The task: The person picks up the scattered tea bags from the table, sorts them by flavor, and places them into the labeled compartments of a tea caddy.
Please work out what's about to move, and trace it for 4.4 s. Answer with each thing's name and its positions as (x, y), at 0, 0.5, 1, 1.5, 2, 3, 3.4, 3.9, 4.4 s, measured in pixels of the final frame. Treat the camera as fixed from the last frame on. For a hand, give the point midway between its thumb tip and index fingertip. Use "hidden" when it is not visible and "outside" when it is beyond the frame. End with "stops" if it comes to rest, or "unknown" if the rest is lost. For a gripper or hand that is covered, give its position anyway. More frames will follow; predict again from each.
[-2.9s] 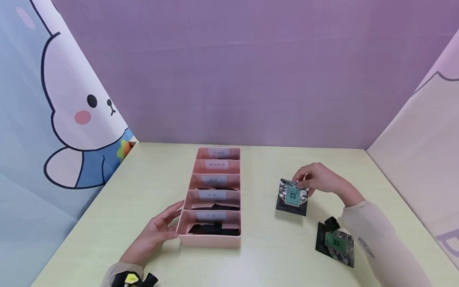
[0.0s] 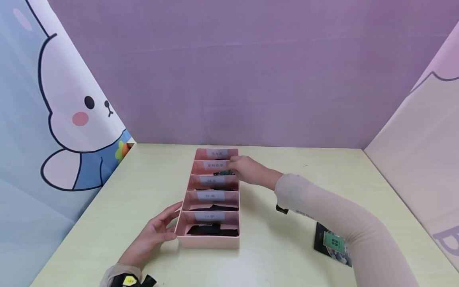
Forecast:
right hand: (226, 172) (226, 179) (225, 178) (227, 177) (246, 178) (306, 202) (326, 217) (343, 236) (341, 243)

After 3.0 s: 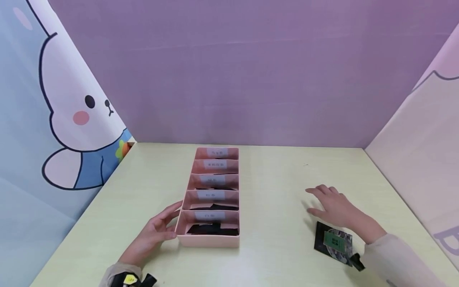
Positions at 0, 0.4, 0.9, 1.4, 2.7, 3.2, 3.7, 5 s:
black tea bag with green label: (334, 243) (334, 243) (334, 243) (334, 243) (311, 199) (295, 182) (286, 177) (238, 166)
right hand: (305, 202) (325, 216) (342, 235) (341, 242) (330, 205) (311, 181) (296, 165) (239, 149)

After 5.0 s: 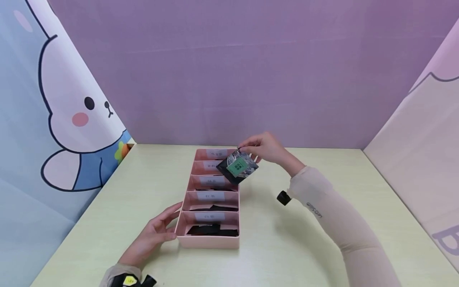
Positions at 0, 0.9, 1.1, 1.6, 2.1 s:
black tea bag with green label: (237, 167) (222, 183) (218, 187) (212, 189) hidden
right hand: (239, 150) (218, 178) (215, 186) (214, 195) unknown

